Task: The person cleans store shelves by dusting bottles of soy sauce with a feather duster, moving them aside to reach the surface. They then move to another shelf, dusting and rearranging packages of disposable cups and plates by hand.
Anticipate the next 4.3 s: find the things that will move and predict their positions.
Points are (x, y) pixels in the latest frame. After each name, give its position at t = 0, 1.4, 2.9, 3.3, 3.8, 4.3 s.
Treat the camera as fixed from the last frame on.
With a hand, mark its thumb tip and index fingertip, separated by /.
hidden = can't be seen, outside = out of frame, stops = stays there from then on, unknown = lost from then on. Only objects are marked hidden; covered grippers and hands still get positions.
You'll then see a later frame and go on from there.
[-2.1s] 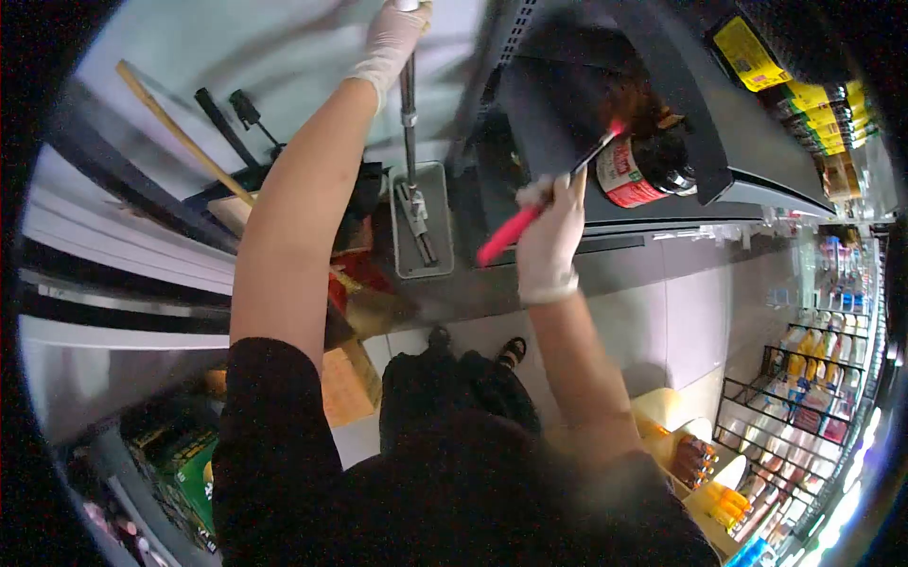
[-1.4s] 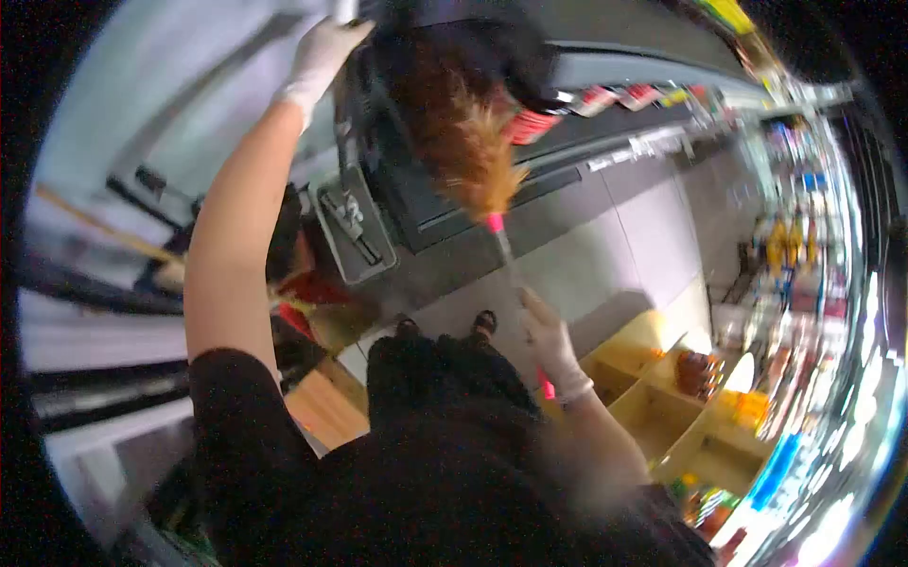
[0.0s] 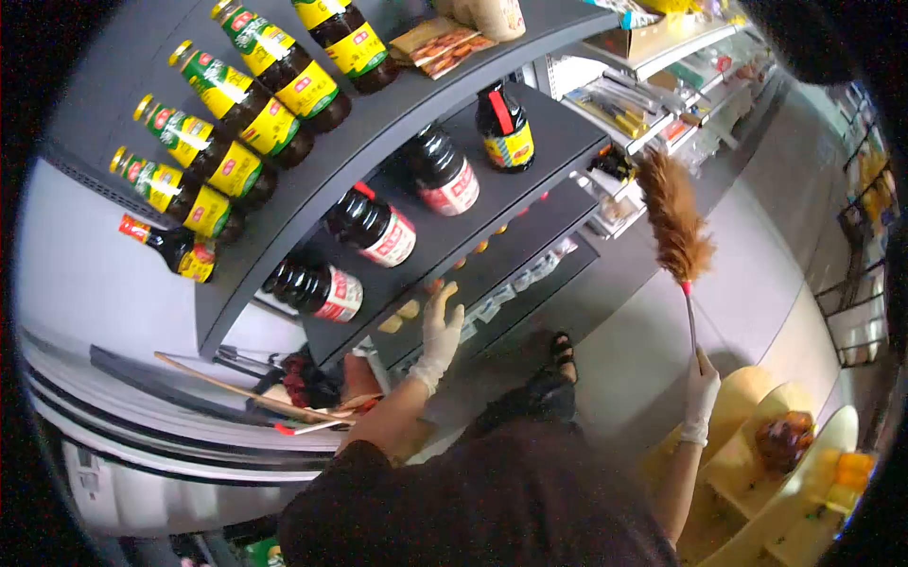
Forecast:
brown feather duster with pink handle: (682, 255) (628, 127) (636, 140) (637, 133) (647, 131) (669, 139)
left hand: (461, 307)/(453, 286) (640, 149)/(648, 158) (642, 160)/(658, 170) (645, 153)/(658, 157) (651, 150)/(669, 159) (667, 150)/(681, 156)
right hand: (693, 354)/(696, 346) (700, 173)/(688, 180) (730, 232)/(722, 231) (731, 213)/(722, 222) (737, 219)/(726, 226) (744, 227)/(727, 244)

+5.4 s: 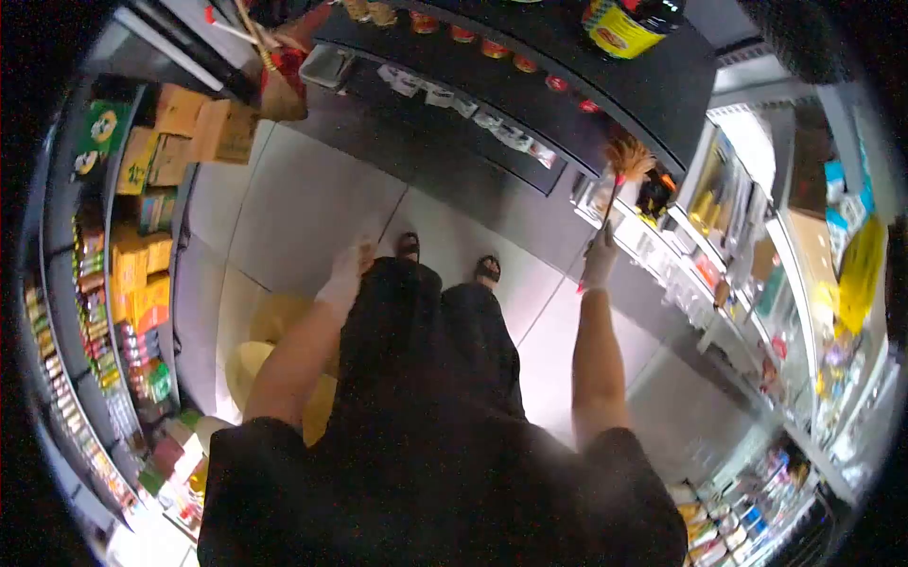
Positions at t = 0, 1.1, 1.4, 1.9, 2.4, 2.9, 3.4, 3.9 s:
brown feather duster with pink handle: (626, 166) (493, 105) (473, 96) (357, 111) (307, 93) (419, 96) (375, 85) (444, 147)
left hand: (365, 240)/(374, 246) (387, 333)/(394, 332) (379, 334)/(387, 333) (371, 332)/(379, 332) (366, 335)/(374, 334) (409, 328)/(398, 323) (402, 323)/(395, 320) (412, 321)/(404, 318)
right hand: (598, 229)/(603, 220) (534, 183)/(534, 184) (517, 179)/(516, 174) (423, 125)/(436, 124) (362, 129)/(365, 129) (440, 153)/(443, 158) (399, 110)/(403, 115) (471, 207)/(473, 207)

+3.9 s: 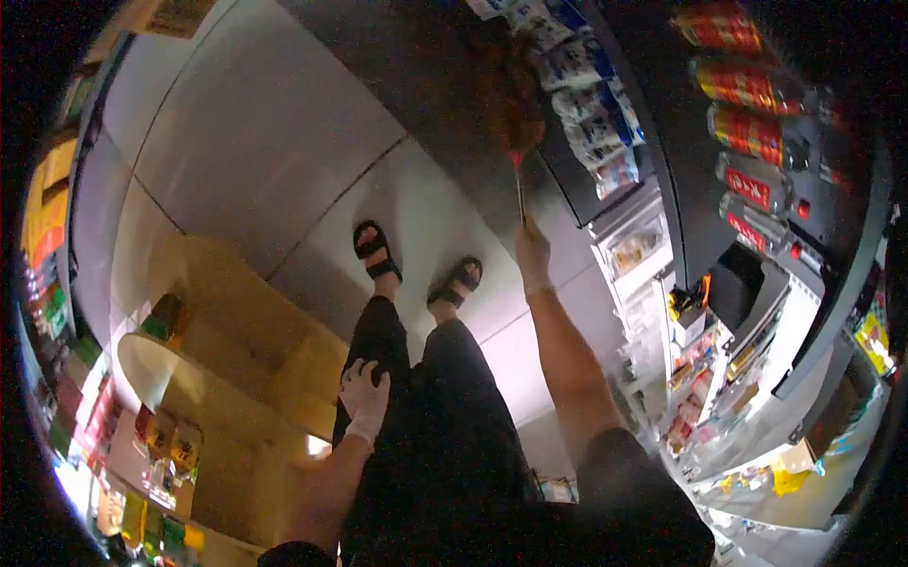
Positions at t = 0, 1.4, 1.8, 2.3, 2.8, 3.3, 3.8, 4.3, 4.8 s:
brown feather duster with pink handle: (514, 125) (638, 513) (725, 523) hidden outside outside hidden hidden hidden
left hand: (386, 376)/(373, 364) (617, 388)/(603, 342) (778, 528)/(795, 522) unknown
right hand: (518, 238)/(517, 235) (586, 514)/(587, 508) (635, 556)/(646, 551) outside outside outside unknown

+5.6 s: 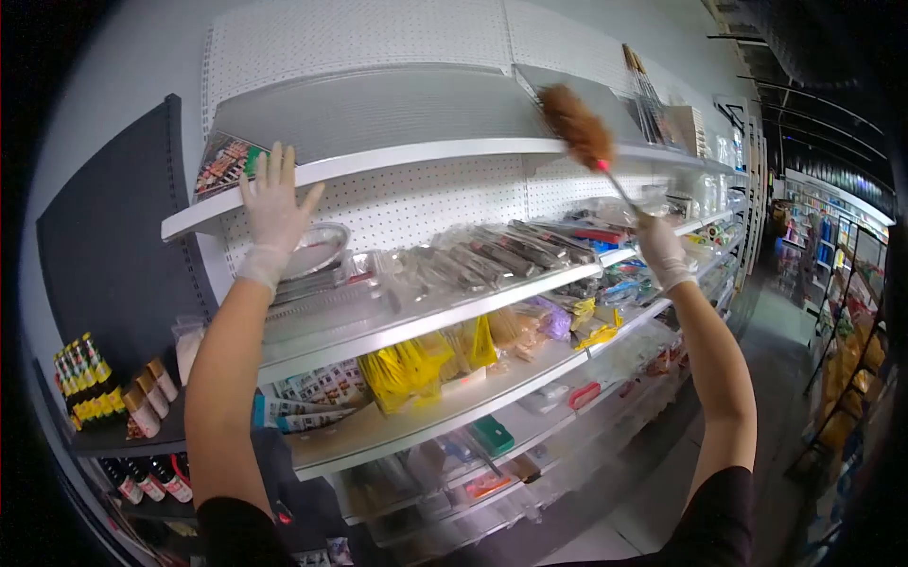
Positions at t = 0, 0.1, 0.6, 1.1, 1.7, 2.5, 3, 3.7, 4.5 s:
brown feather duster with pink handle: (589, 142) (517, 129) (673, 165) (651, 129) (667, 132) (736, 167) (718, 171) (564, 225) (530, 203)
left hand: (317, 185)/(288, 147) (316, 185)/(291, 148) (310, 183)/(293, 153) (305, 166)/(295, 138) (555, 158)/(548, 126) (544, 162)/(539, 125) (562, 201)/(557, 158) (519, 508)/(516, 516) (470, 550)/(462, 547)
right hand: (636, 228)/(631, 220) (602, 242)/(591, 214) (680, 219)/(676, 214) (667, 165)/(668, 169) (684, 158)/(682, 157) (756, 205)/(754, 204) (746, 220)/(743, 209) (657, 266)/(645, 256) (601, 245)/(591, 237)

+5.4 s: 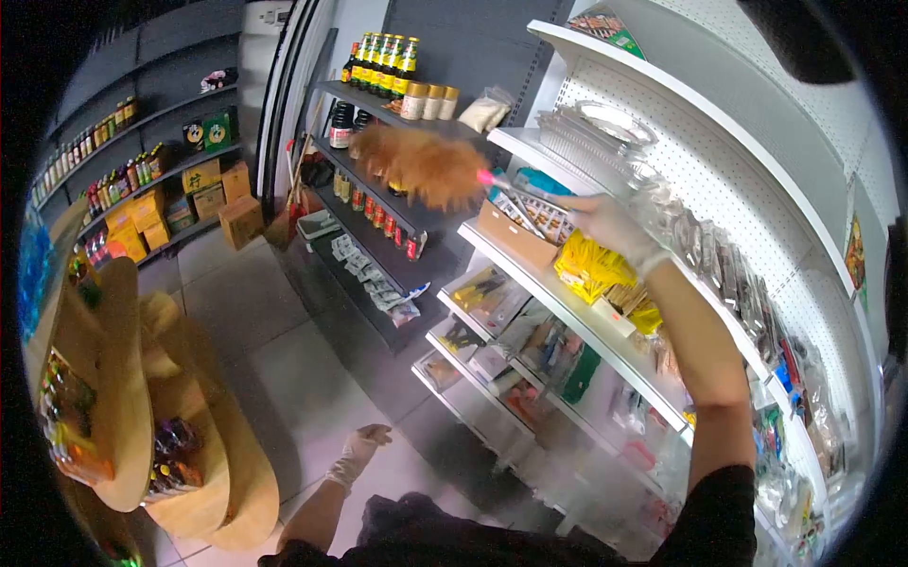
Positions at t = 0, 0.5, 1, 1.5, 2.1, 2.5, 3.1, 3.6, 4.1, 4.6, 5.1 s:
brown feather duster with pink handle: (447, 173) (516, 131) (796, 341) (829, 378) (846, 468) (830, 441) (705, 456) (621, 389) (590, 355) (645, 453) (612, 395)
left hand: (384, 430)/(389, 429) (362, 460)/(368, 461) (472, 350)/(472, 336) (717, 314)/(720, 268) (711, 315)/(719, 269) (706, 310)/(719, 269) (602, 400)/(608, 368) (447, 434)/(435, 411) (409, 443)/(398, 426) (429, 428)/(419, 412) (388, 446)/(379, 433)
right hand: (576, 206)/(563, 204) (497, 187)/(495, 191) (756, 444)/(756, 428) (807, 443)/(809, 434) (814, 503)/(814, 500) (788, 532)/(792, 517) (649, 547)/(656, 536) (631, 502)/(634, 487) (600, 472)/(593, 472) (591, 515)/(595, 507) (563, 450)/(556, 448)

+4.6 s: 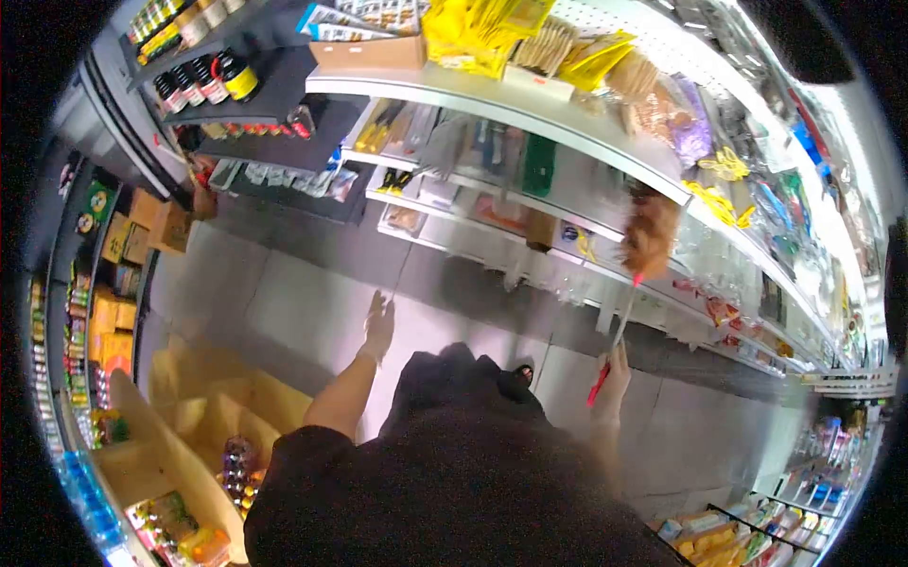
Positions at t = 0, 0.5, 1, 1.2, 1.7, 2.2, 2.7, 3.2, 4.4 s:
brown feather duster with pink handle: (647, 248) (575, 182) (568, 177) (576, 199) (592, 303) (622, 357) (717, 285) (737, 298) (740, 308)
left hand: (392, 304)/(377, 291) (367, 344)/(355, 334) (368, 351)/(358, 342) (382, 348)/(374, 338) (410, 342)/(405, 339) (488, 348)/(479, 348) (587, 292)/(586, 272) (643, 229)/(655, 207) (640, 225)/(631, 230)
right hand: (604, 345)/(608, 330) (541, 271)/(532, 270) (561, 255)/(558, 248) (566, 278)/(569, 272) (565, 393)/(561, 390) (600, 430)/(596, 430) (686, 368)/(691, 359) (707, 370)/(714, 361) (702, 376)/(709, 369)

